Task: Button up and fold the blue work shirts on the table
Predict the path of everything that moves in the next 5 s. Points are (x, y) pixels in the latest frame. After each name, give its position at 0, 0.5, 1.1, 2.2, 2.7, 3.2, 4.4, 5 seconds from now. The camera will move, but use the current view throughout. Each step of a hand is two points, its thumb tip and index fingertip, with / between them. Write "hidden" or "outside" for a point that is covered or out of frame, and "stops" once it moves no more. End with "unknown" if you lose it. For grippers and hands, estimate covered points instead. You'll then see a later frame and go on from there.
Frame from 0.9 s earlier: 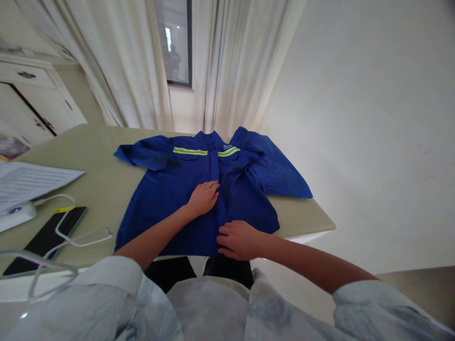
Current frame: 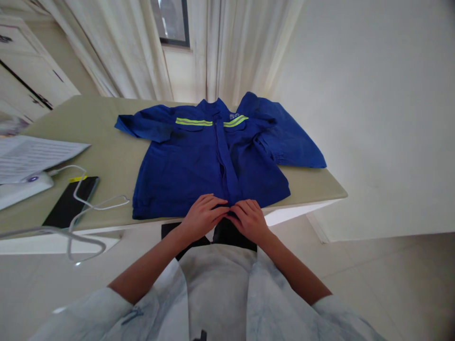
right hand: (228, 216)/(230, 213) (235, 216)/(228, 213) (235, 216)/(230, 216) (235, 214)/(230, 213) (237, 213)/(230, 213) (238, 212)/(233, 212) (236, 217)/(231, 214) (236, 213)/(233, 212)

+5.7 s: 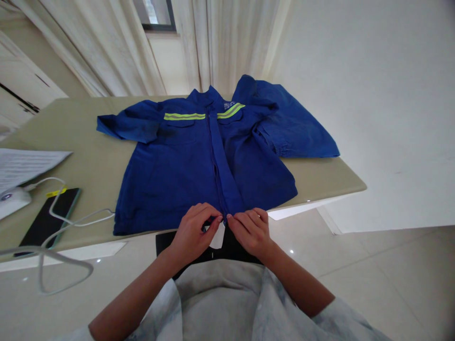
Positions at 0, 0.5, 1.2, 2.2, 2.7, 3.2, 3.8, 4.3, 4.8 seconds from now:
blue work shirt with reflective stripes: (210, 160) (208, 159) (209, 160) (210, 161) (198, 157) (196, 158) (199, 154) stops
left hand: (219, 216)/(221, 220) (220, 218)/(221, 221) (210, 219)/(220, 216) (179, 121)/(172, 114) (162, 124)/(154, 118) (163, 122)/(156, 120) (195, 105)/(195, 101) (190, 104)/(194, 98) (186, 100)/(184, 94)
right hand: (231, 218)/(229, 220) (231, 218)/(227, 219) (231, 220)/(228, 222) (220, 118)/(223, 109) (206, 96)/(208, 92) (207, 99)/(205, 95) (204, 101)/(203, 98) (202, 103)/(197, 97) (208, 98)/(211, 89)

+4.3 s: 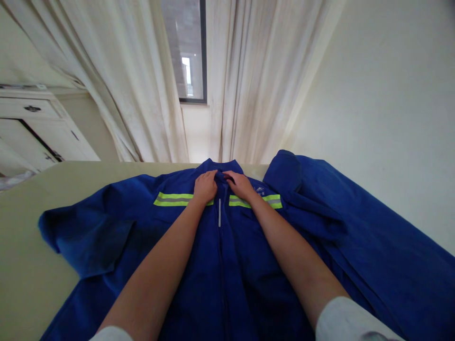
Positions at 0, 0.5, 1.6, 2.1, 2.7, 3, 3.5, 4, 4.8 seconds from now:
blue work shirt with reflective stripes: (215, 256) (216, 256) (217, 259) (217, 259) (216, 259) (217, 259) (217, 258) (216, 259) (221, 317)
left hand: (212, 180)/(217, 171) (207, 175)/(206, 167) (200, 171)/(197, 169) (199, 171)/(197, 169) (200, 171)/(198, 170) (199, 174)/(200, 169) (192, 165)/(197, 169) (214, 182)/(214, 173) (221, 324)/(223, 281)
right hand: (228, 180)/(222, 172) (236, 172)/(240, 162) (221, 180)/(221, 184) (222, 192)/(216, 183) (216, 191)/(214, 189) (233, 169)/(235, 157) (239, 166)/(240, 176) (217, 186)/(221, 174) outside

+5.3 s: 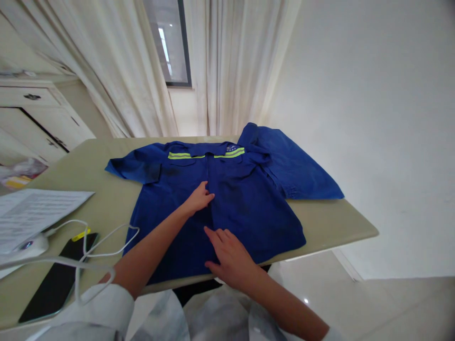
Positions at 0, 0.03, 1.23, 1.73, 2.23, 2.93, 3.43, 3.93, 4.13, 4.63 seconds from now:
left hand: (213, 192)/(208, 182) (213, 194)/(208, 182) (217, 262)/(223, 258) (222, 264)/(224, 260) (225, 263)/(227, 260) (224, 264)/(228, 260) (222, 263)/(227, 258) (222, 261)/(227, 260) (222, 261)/(227, 258) (222, 262)/(225, 265)
right hand: (208, 262)/(205, 230) (207, 266)/(205, 231) (229, 274)/(229, 255) (242, 261)/(237, 257) (240, 260)/(236, 260) stops

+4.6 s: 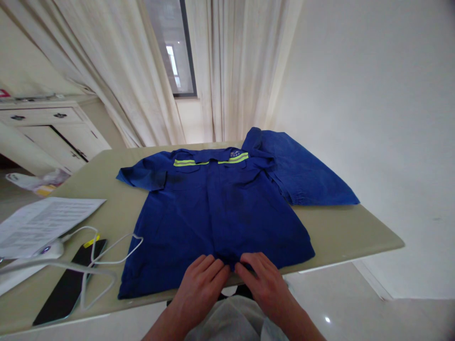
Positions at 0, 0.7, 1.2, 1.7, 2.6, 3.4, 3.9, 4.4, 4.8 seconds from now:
left hand: (225, 272)/(228, 276) (227, 267)/(229, 266) (233, 263)/(236, 259) (233, 263)/(235, 261) (236, 264)/(237, 261) (237, 271)/(234, 268) (229, 265)/(229, 270) (230, 266)/(232, 273) (232, 280)/(227, 266)
right hand: (242, 269)/(237, 271) (239, 263)/(234, 264) (242, 263)/(240, 260) (245, 265)/(241, 264) (247, 262)/(244, 258) (245, 267)/(237, 267) (245, 272)/(234, 268) (246, 272)/(232, 270) (239, 271)/(235, 266)

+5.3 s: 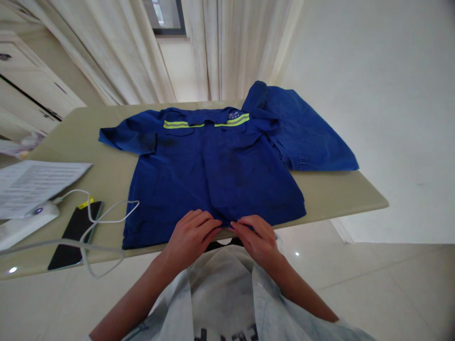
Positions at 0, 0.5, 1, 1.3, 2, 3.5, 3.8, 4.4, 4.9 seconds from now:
left hand: (219, 228)/(221, 225) (221, 228)/(222, 228) (219, 230)/(222, 230) (219, 234)/(220, 235) (222, 237)/(226, 237) (214, 233)/(223, 229) (220, 241)/(227, 238) (227, 239)/(230, 240) (180, 167)/(180, 158)
right hand: (236, 227)/(231, 226) (233, 227)/(229, 230) (225, 229)/(222, 219) (223, 223)/(228, 220) (236, 221)/(219, 222) (228, 223)/(230, 225) (223, 211)/(225, 211) (214, 140)/(210, 139) (205, 142)/(203, 134)

